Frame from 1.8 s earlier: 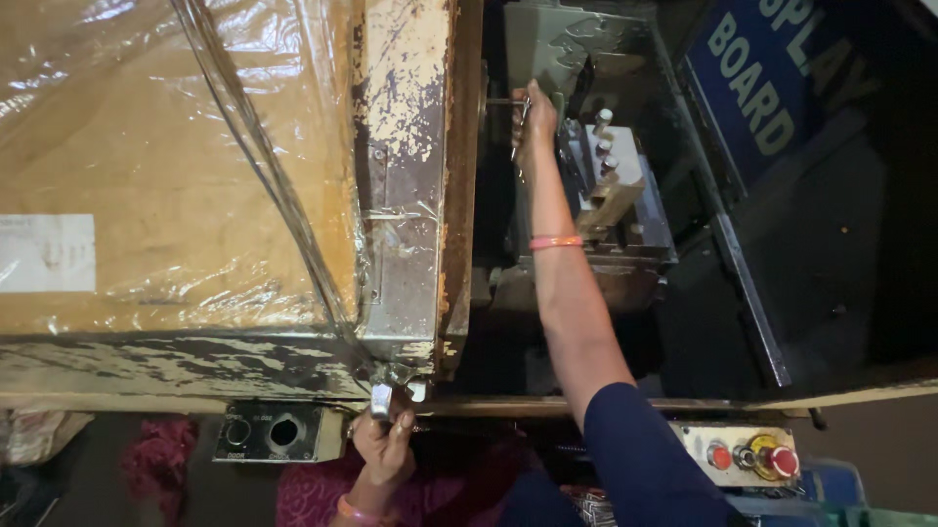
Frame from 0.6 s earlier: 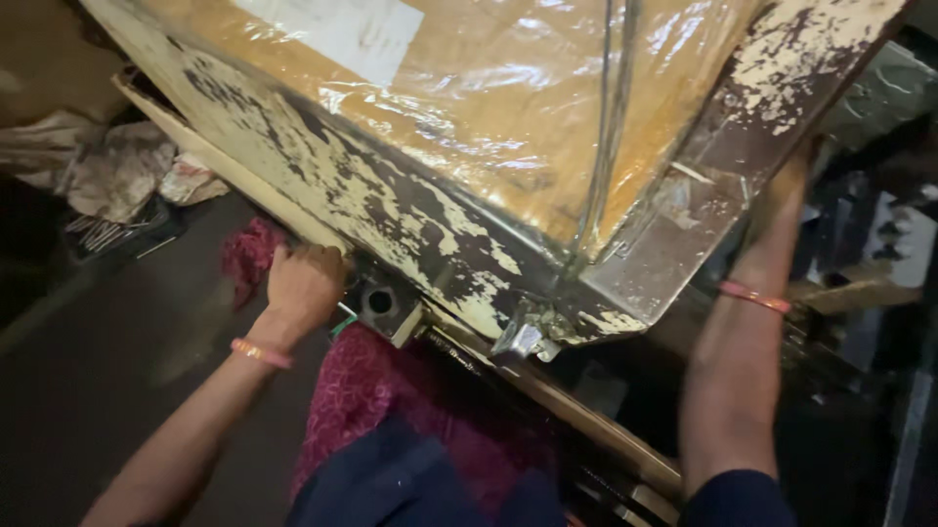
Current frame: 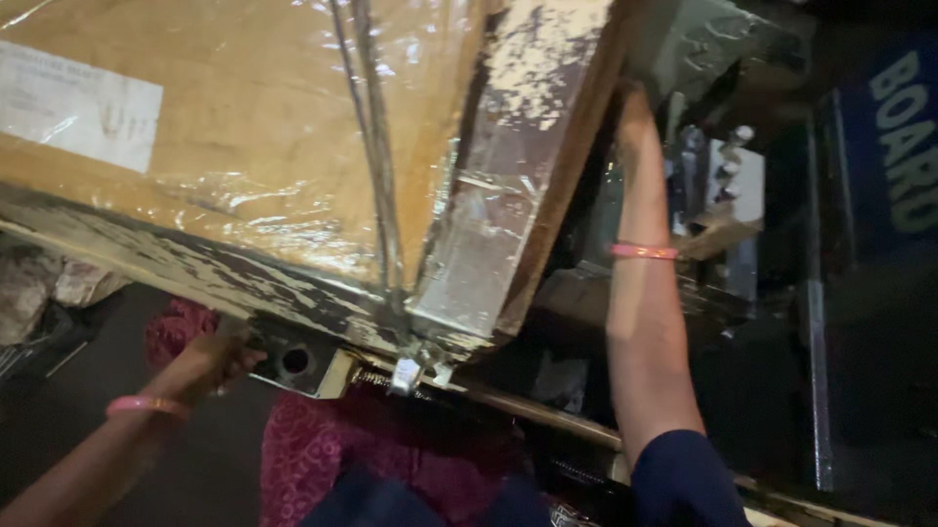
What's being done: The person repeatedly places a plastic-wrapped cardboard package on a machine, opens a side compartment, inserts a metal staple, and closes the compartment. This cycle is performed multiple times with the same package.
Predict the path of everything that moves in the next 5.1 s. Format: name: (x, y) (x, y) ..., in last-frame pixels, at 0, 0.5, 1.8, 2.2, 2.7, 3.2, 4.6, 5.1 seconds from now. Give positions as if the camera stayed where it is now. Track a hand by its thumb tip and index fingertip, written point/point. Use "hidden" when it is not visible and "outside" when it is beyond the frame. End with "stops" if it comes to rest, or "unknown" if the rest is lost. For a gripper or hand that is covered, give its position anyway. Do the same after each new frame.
sliding machine door with plastic-wrapped cardboard cover: (125, 110) (125, 110) (386, 190) (483, 193) (552, 231) (524, 226) (524, 226) (513, 221)
thin steel rod: hidden hidden (652, 438) (759, 504) outside outside hidden hidden
thin steel rod: hidden hidden hidden hidden hidden hidden (747, 497) (733, 469)
left hand: (260, 323)/(273, 347) (263, 329)/(255, 328) (408, 287)/(346, 245) (557, 356)/(514, 279) (684, 425)/(718, 344) outside (700, 412)/(710, 386) (748, 401)/(733, 382)
right hand: (621, 63)/(584, 70) (586, 49)/(559, 67) (684, 404)/(661, 384) (755, 515)/(752, 490) outside outside (731, 511)/(724, 507) (674, 479)/(676, 466)

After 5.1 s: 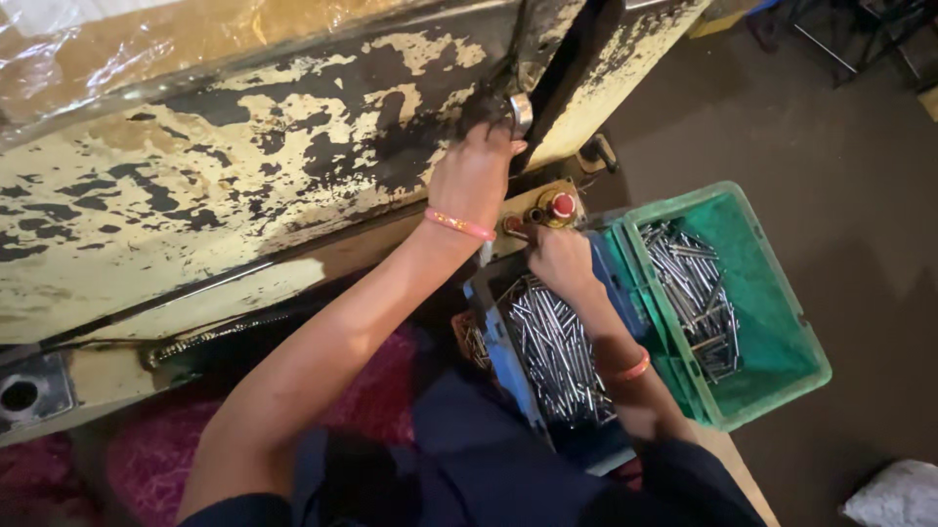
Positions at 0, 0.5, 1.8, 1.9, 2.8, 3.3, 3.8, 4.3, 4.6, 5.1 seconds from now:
sliding machine door with plastic-wrapped cardboard cover: (205, 124) (181, 90) outside stops
thin steel rod: (554, 205) (536, 192) (433, 82) (447, 64) (441, 82) (440, 82) (445, 84) (445, 83) (450, 85) (438, 82)
left hand: (520, 143)/(503, 136) (504, 140)/(501, 115) (166, 90)/outside (170, 94)/outside (214, 97)/(34, 34) (210, 103)/(26, 40) (214, 106)/(31, 46) (215, 100)/(46, 38) (223, 103)/(55, 37) (202, 104)/(27, 42)
right hand: (532, 245)/(530, 234) (527, 202)/(520, 189) (416, 16)/outside outside (437, 17)/outside (434, 20)/outside (438, 24)/outside (438, 21)/outside (441, 24)/outside (425, 19)/outside

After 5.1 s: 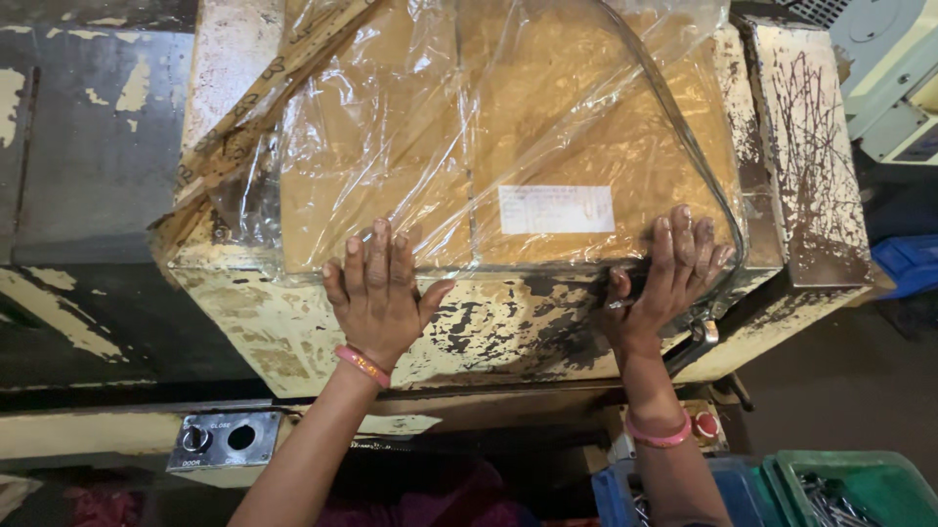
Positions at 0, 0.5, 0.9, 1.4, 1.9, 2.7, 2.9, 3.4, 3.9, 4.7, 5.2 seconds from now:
sliding machine door with plastic-wrapped cardboard cover: (498, 193) (498, 193) (498, 193) (498, 193) (498, 193) (498, 193) (498, 193) (498, 193) (498, 193) (485, 225) (408, 200)
thin steel rod: (617, 305) (618, 305) (621, 306) (615, 306) (615, 304) (612, 297) (613, 299) (605, 294) (689, 358) (723, 387) (720, 329)
left hand: (449, 280)/(396, 234) (454, 279)/(401, 233) (454, 280)/(402, 232) (447, 281)/(396, 233) (448, 279)/(399, 232) (449, 270)/(402, 224) (448, 270)/(404, 226) (427, 266)/(384, 217) (555, 352)/(563, 320) (685, 285)/(683, 321) (564, 262)/(556, 303)
right hand: (621, 268)/(661, 217) (627, 269)/(665, 216) (628, 272)/(667, 219) (623, 270)/(662, 218) (623, 269)/(661, 217) (618, 261)/(655, 213) (618, 263)/(657, 216) (606, 251)/(635, 207) (669, 342)/(663, 355) (760, 378)/(735, 377) (744, 326)/(731, 323)

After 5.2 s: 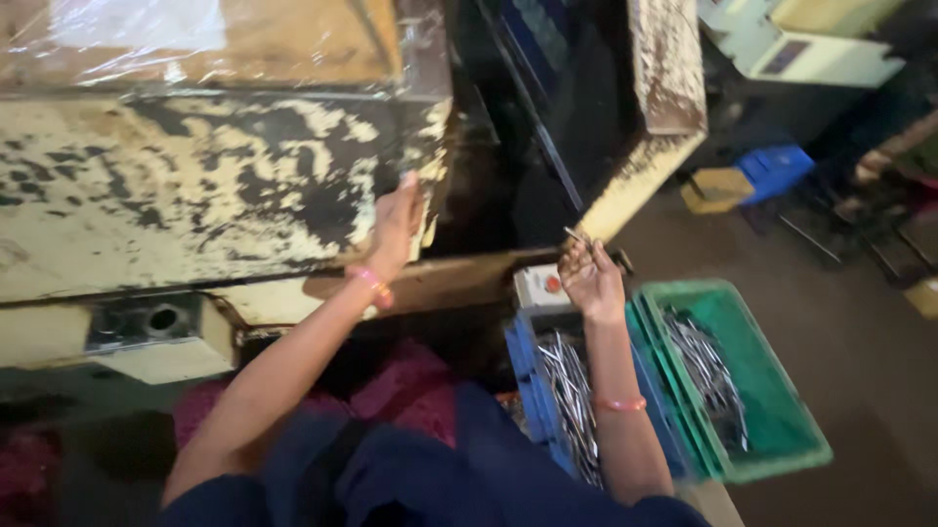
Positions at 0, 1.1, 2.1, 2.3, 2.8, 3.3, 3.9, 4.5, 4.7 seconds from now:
sliding machine door with plastic-wrapped cardboard cover: (147, 73) outside outside outside outside outside stops
thin steel rod: hidden (395, 71) (418, 118) (422, 108) hidden hidden hidden hidden hidden
thin steel rod: (579, 240) (426, 99) (411, 88) (408, 78) (400, 78) hidden hidden (390, 71) (390, 71)
left hand: (409, 171)/(407, 218) (308, 315)/(333, 332) (301, 387)/(325, 382) (305, 392)/(328, 386) (310, 402)/(331, 393) (255, 404)/(245, 399) (175, 448)/(165, 455) (158, 440)/(180, 467) (163, 469)/(170, 460)
right hand: (600, 235)/(588, 233) (405, 68)/(406, 69) (433, 67)/(413, 71) (431, 54)/(413, 61) (402, 47)/(391, 52) (400, 49)/(398, 26) (416, 73)/(413, 84) (395, 72)/(394, 83) (388, 68)/(386, 82)

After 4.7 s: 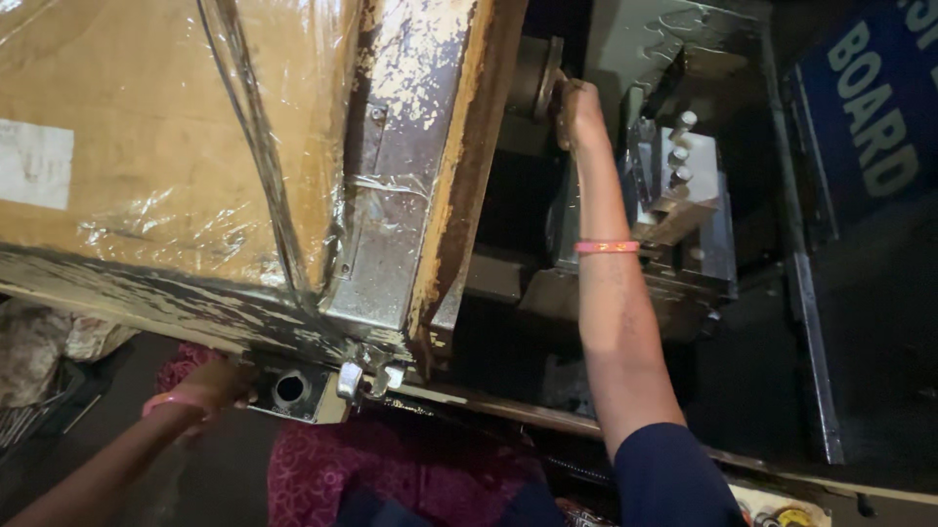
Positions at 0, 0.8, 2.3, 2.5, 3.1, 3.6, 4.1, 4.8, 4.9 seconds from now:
sliding machine door with plastic-wrapped cardboard cover: (81, 154) (81, 154) (653, 329) (732, 342) (700, 192) stops
thin steel rod: hidden (573, 159) (824, 514) (819, 525) (820, 526) outside hidden hidden hidden
thin steel rod: (563, 78) (583, 60) hidden hidden hidden hidden hidden hidden hidden
thin steel rod: hidden hidden hidden hidden hidden hidden outside (641, 467) (594, 419)
left hand: (254, 390)/(263, 383) (366, 330)/(354, 309) (664, 407)/(642, 317) (702, 409)/(698, 323) outside/(795, 481) outside outside (635, 472)/(653, 476) (601, 433)/(614, 437)
right hand: (562, 72)/(554, 88) (564, 112)/(550, 126) (827, 491)/(836, 476) (820, 505)/(819, 486) (829, 520)/(840, 506) outside outside (742, 491)/(741, 472) (736, 477)/(727, 453)

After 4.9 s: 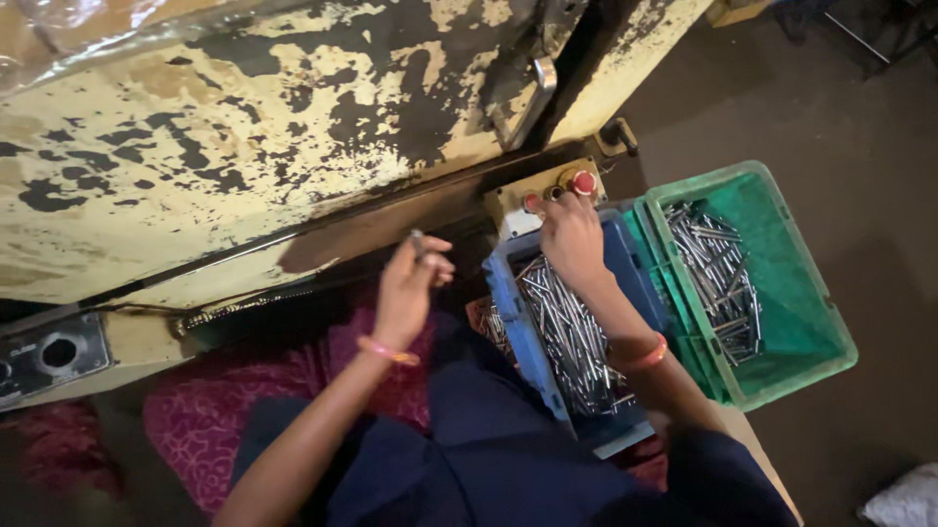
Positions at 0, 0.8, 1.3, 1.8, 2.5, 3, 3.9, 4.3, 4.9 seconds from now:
thin steel rod: (419, 246) outside outside outside outside outside (20, 153) (26, 149) (59, 111)
left hand: (430, 254)/(444, 250) outside outside outside outside outside (5, 103)/outside (3, 100)/outside (49, 59)/outside
right hand: (550, 219)/(537, 205) (517, 58)/outside outside outside outside outside outside outside outside

